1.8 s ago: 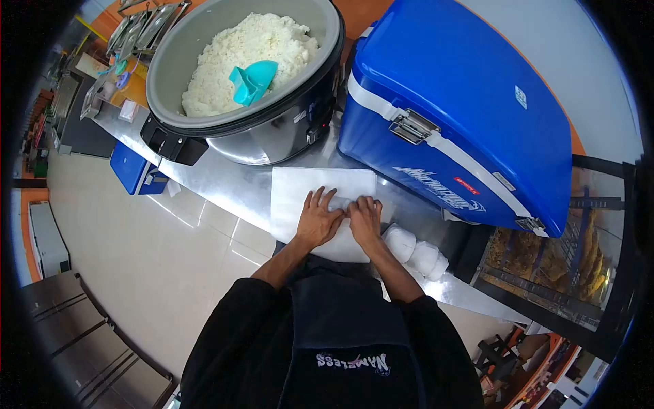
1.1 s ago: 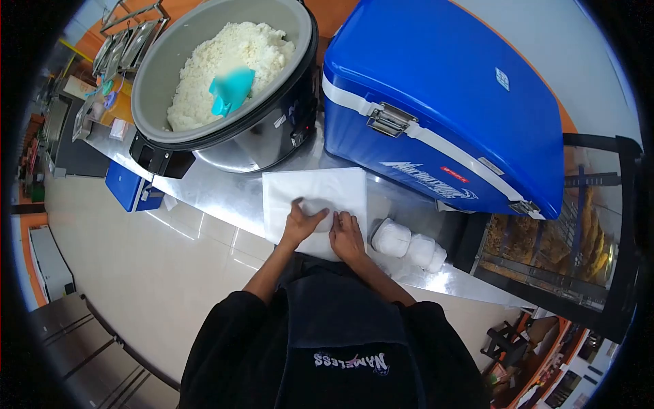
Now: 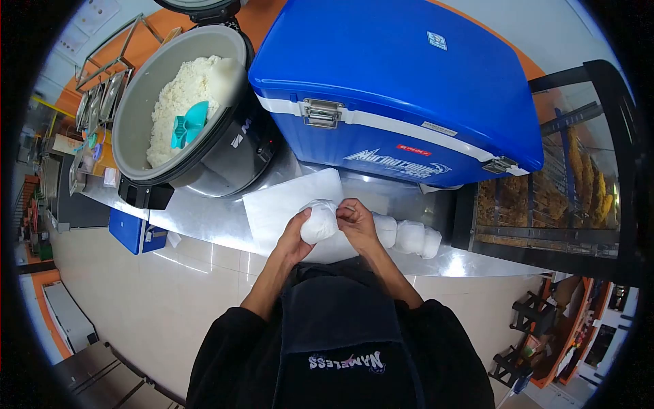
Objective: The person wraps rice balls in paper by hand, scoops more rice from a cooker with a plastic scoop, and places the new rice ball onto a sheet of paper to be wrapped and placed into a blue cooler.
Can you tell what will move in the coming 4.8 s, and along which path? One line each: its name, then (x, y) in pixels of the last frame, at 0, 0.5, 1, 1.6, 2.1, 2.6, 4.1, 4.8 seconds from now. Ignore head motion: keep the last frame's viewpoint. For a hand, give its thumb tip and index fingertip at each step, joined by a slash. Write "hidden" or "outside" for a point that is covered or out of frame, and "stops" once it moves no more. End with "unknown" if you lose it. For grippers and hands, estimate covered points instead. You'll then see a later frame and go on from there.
teal plastic rice scoop: (189, 125) (189, 125) (189, 125) (189, 125) (189, 125) (189, 125) (216, 91) (161, 143)
paper-wrapped rice ball: (319, 221) (320, 222) (358, 226) (431, 243) (428, 240) (394, 237) stops
left hand: (306, 207)/(322, 204) (313, 207)/(324, 205) (364, 217)/(358, 207) (388, 252)/(402, 224) (381, 250)/(398, 227) (241, 237)/(238, 225) (158, 210)/(113, 196) (160, 210)/(112, 195)
right hand: (334, 219)/(334, 213) (332, 225)/(330, 219) (373, 242)/(377, 218) (442, 242)/(444, 235) (438, 239)/(441, 233) (187, 154)/(177, 121) (198, 88)/(219, 84) (140, 141)/(160, 145)

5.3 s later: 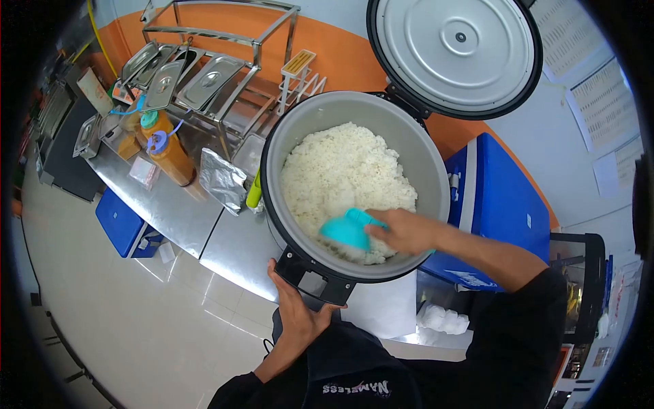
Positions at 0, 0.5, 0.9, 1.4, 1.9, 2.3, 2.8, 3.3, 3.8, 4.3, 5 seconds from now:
teal plastic rice scoop: (360, 229) (369, 231) (396, 200) (376, 233) (392, 225) (345, 228) (379, 229) (355, 234) (383, 228) (361, 231) (371, 227)
right hand: (366, 223)/(361, 206) (378, 225)/(374, 237) (404, 198)/(398, 195) (388, 231)/(378, 233) (403, 222)/(390, 225) (360, 228)/(357, 227) (395, 228)/(383, 233) (375, 237)/(370, 228) (396, 224)/(384, 231) (378, 228)/(363, 224) (382, 225)/(370, 229)

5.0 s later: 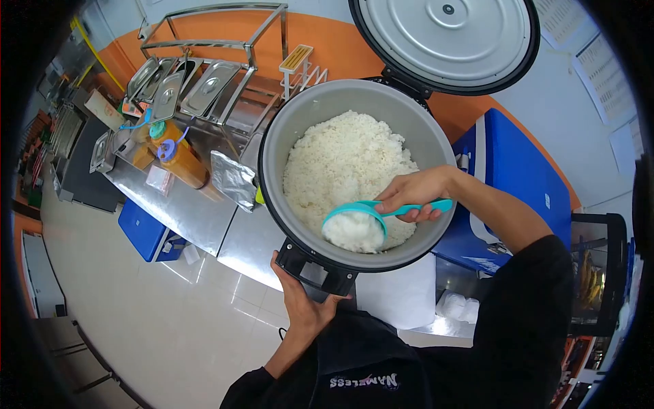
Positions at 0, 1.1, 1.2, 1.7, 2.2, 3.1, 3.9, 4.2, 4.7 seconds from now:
teal plastic rice scoop: (373, 215) (404, 298) (400, 296) (398, 294) (400, 294) (395, 291) (400, 293) (433, 288) (376, 177)
molded white rice ball: (354, 231) hidden hidden hidden hidden hidden hidden (414, 296) (414, 296)
left hand: (347, 290)/(276, 262) (386, 308)/(388, 277) (386, 308)/(387, 277) (386, 310)/(385, 276) (420, 297)/(420, 290) (427, 301)/(428, 300) (385, 266)/(384, 260) (383, 269)/(383, 260) (384, 324)/(365, 324)
right hand: (380, 212)/(372, 217) (415, 314)/(428, 301) (410, 314)/(424, 301) (402, 303)/(417, 291) (395, 310)/(406, 298) (404, 308)/(408, 303) (406, 308)/(419, 292) (443, 307)/(463, 289) (441, 319)/(439, 308)

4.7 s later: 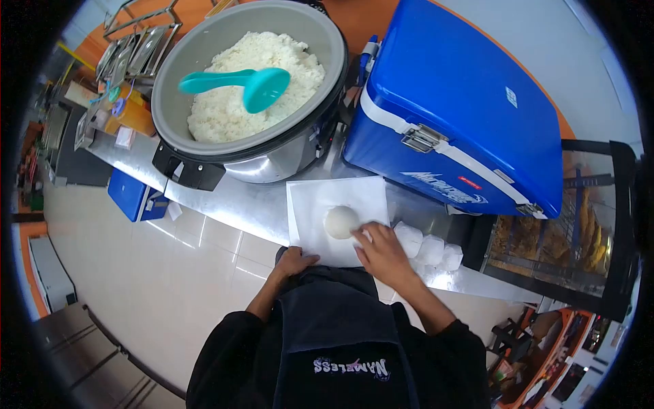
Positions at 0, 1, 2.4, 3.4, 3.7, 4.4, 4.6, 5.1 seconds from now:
left hand: (316, 256)/(300, 257) (299, 219)/(296, 219) (341, 203)/(337, 201) (339, 217)/(343, 205) (341, 214)/(343, 207) (333, 227)/(341, 223) (320, 226)/(330, 220) (344, 228)/(347, 210)
right hand: (362, 249)/(356, 232) (353, 234)/(351, 231) (352, 220)/(353, 218) (350, 243)/(346, 225) (348, 239)/(345, 220) (344, 233)/(347, 222) stops

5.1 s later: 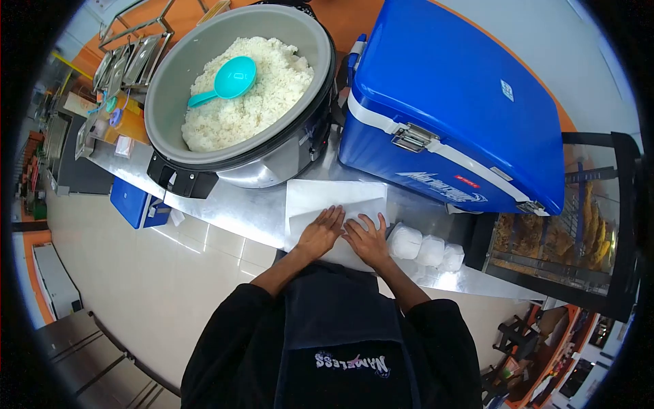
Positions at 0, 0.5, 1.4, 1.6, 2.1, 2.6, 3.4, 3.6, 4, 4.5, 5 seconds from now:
white wrapping paper sheet: (339, 220) (340, 223) (337, 223) (342, 217) (341, 225) (337, 219) (344, 213) (352, 215) (358, 218) (351, 212) (336, 216)
left hand: (341, 231)/(344, 212) (345, 238)/(351, 219) (347, 230)/(352, 215) (344, 222)/(334, 201) (349, 226)/(344, 214) (347, 231)/(338, 210) (336, 225)/(338, 204) (348, 222)/(350, 204) (351, 226)/(350, 221) (352, 226)/(354, 219) (344, 217)/(328, 206)
right hand: (347, 237)/(348, 225) (367, 233)/(366, 229) (359, 228)/(357, 218) (357, 234)/(357, 218) (361, 228)/(360, 212) (347, 221)/(345, 212) (340, 221)/(344, 205) (352, 234)/(355, 218) (363, 237)/(359, 229) (358, 218)/(358, 213) (349, 235)/(355, 219)

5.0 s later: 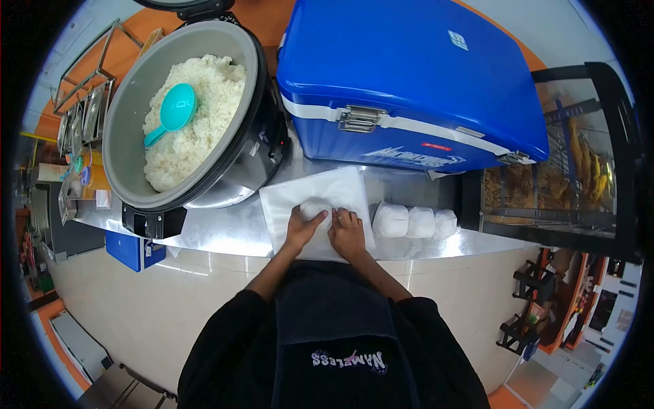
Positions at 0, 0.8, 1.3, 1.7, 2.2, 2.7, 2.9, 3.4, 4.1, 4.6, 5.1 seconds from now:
white wrapping paper sheet: (316, 212) (333, 210) (364, 221) (461, 232) (442, 226) (444, 222) (449, 227) (447, 227) (447, 227) hidden hidden
left hand: (323, 212)/(305, 204) (329, 206)/(340, 200) (359, 222)/(360, 209) unknown
right hand: (332, 227)/(334, 210) (348, 216)/(347, 207) (372, 229)/(378, 213) (471, 235)/(471, 230) (456, 222)/(455, 219) (457, 223)/(465, 227) (453, 236)/(470, 243) (305, 302)/(315, 292) (302, 296)/(311, 288) (270, 320)/(275, 300) (298, 337)/(311, 274)

